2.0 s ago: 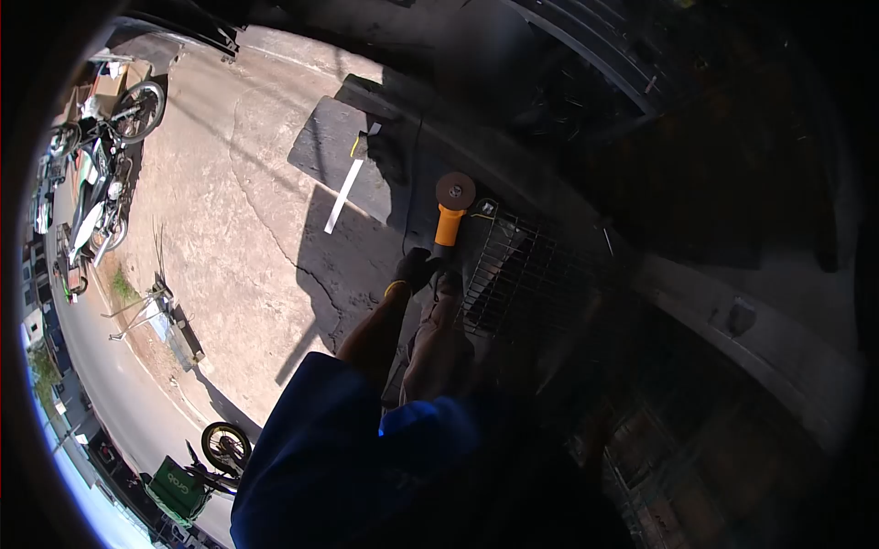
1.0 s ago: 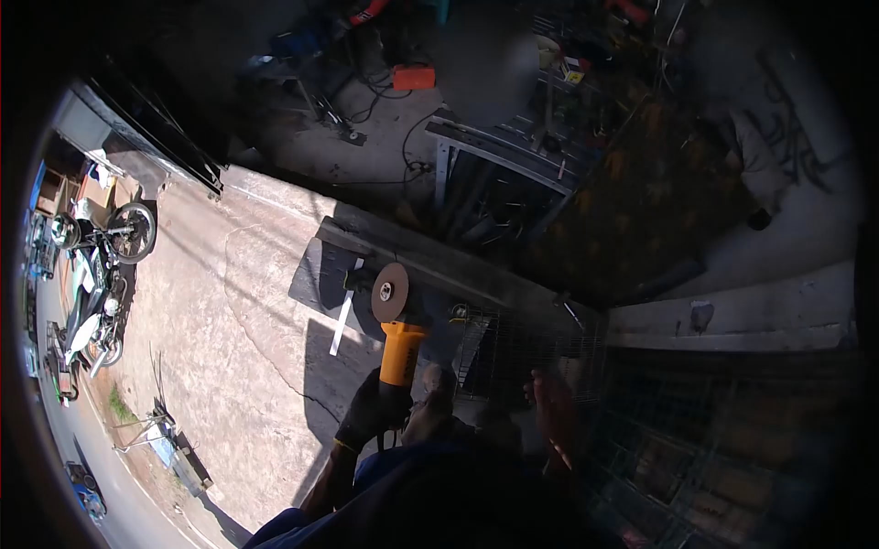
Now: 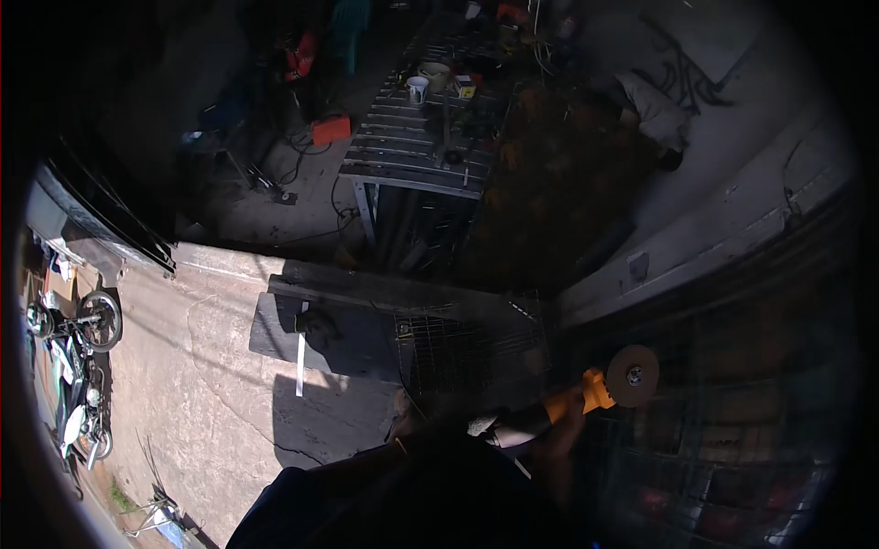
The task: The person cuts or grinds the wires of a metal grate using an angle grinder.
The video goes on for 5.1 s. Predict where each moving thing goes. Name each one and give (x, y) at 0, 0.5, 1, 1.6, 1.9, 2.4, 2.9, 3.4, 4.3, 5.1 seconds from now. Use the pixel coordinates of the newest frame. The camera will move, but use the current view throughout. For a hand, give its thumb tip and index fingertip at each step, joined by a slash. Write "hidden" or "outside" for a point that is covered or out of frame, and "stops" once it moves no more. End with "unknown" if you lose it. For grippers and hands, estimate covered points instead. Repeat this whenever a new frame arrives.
yellow angle grinder: (584, 395) (569, 395) (575, 393) (568, 386) (551, 385) (542, 382) (549, 394) (556, 404) (536, 428) (536, 425)
left hand: (474, 431)/(470, 389) (544, 431)/(530, 407) (503, 464)/(499, 445) (468, 361)/(460, 329) (422, 363)/(400, 341) (406, 393)/(406, 390) (418, 362)/(404, 345) (451, 362)/(449, 323) unknown
right hand: (575, 391)/(566, 385) (565, 397)/(553, 390) (557, 393)/(558, 388) (546, 395)/(557, 386) (529, 397)/(542, 384) (519, 393)/(531, 384) (530, 403)/(541, 394) (541, 412)/(554, 402) (520, 434)/(533, 429) (519, 432)/(532, 421)

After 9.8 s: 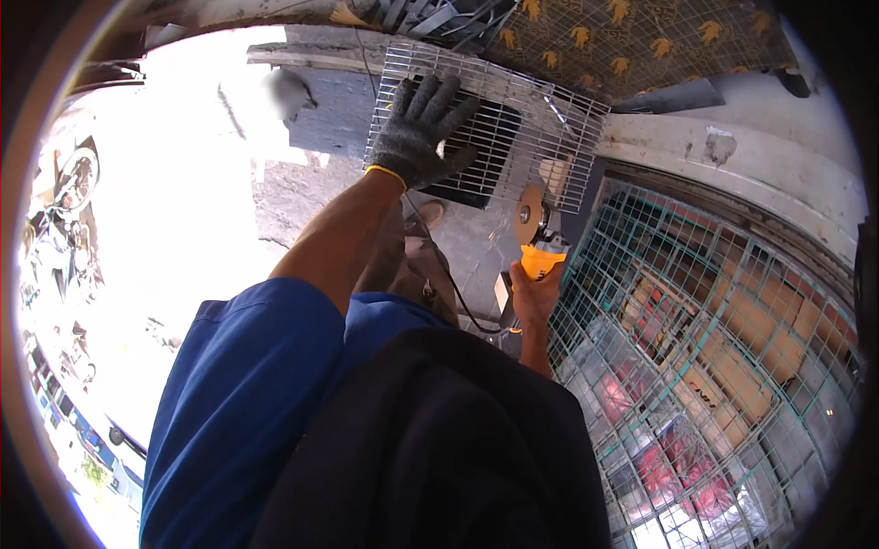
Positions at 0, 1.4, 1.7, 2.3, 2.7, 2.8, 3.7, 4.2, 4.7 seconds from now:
yellow angle grinder: (540, 258) (544, 251) (543, 251) (545, 247) (546, 245) (546, 244) (549, 236) stops
right hand: (515, 262)/(541, 255) (518, 255)/(543, 248) (517, 255)/(545, 247) (521, 252)/(546, 243) (520, 250)/(547, 243) (519, 251)/(547, 243) (525, 241)/(548, 236) stops

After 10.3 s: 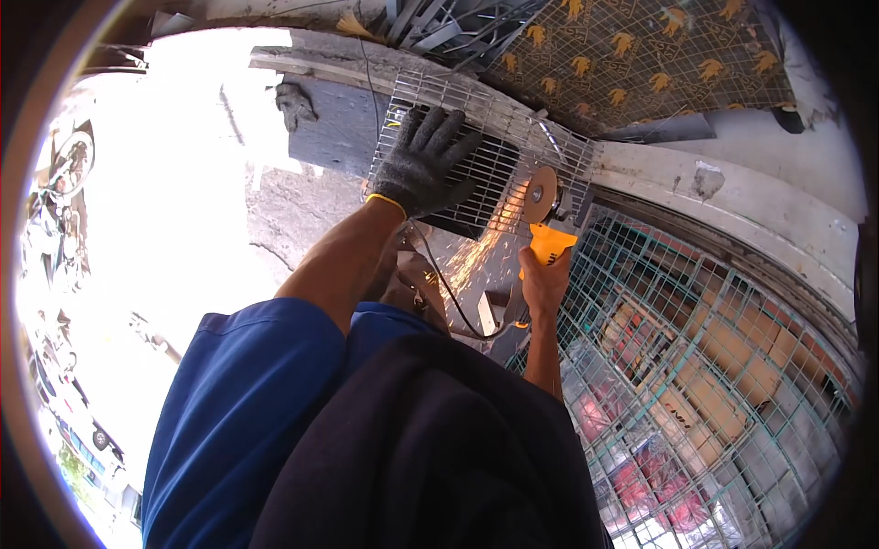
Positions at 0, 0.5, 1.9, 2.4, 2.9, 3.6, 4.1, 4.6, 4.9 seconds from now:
yellow angle grinder: (549, 239) (551, 235) (554, 228) (555, 227) (558, 218) (559, 217) stops
right hand: (524, 247)/(548, 245) (526, 246)/(546, 241) (529, 238)/(550, 234) (532, 235)/(551, 229) (533, 229)/(554, 228) (534, 226)/(558, 220) (533, 227)/(554, 223) (539, 221)/(558, 213) (538, 222)/(558, 214)

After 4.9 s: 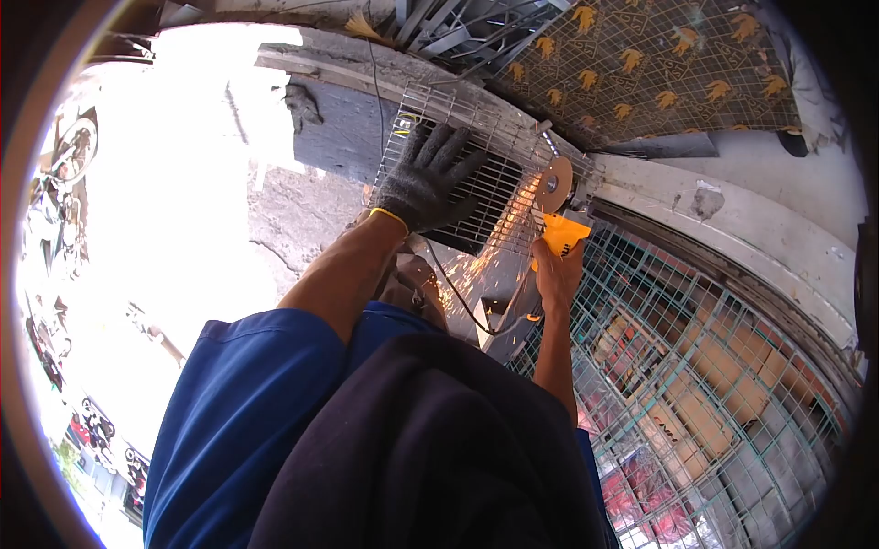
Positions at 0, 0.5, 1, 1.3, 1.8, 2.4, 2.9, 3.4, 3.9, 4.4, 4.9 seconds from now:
yellow angle grinder: (562, 231) (569, 222) (575, 227) (569, 226) (565, 225) (563, 228) (563, 226) (582, 224) (572, 221) stops
right hand: (537, 240)/(558, 232) (544, 233)/(563, 228) (550, 236)/(568, 231) (543, 235)/(560, 231) (538, 234)/(558, 228) (536, 237)/(556, 231) (538, 234)/(559, 229) (556, 233)/(574, 230) (546, 230)/(563, 226) stops

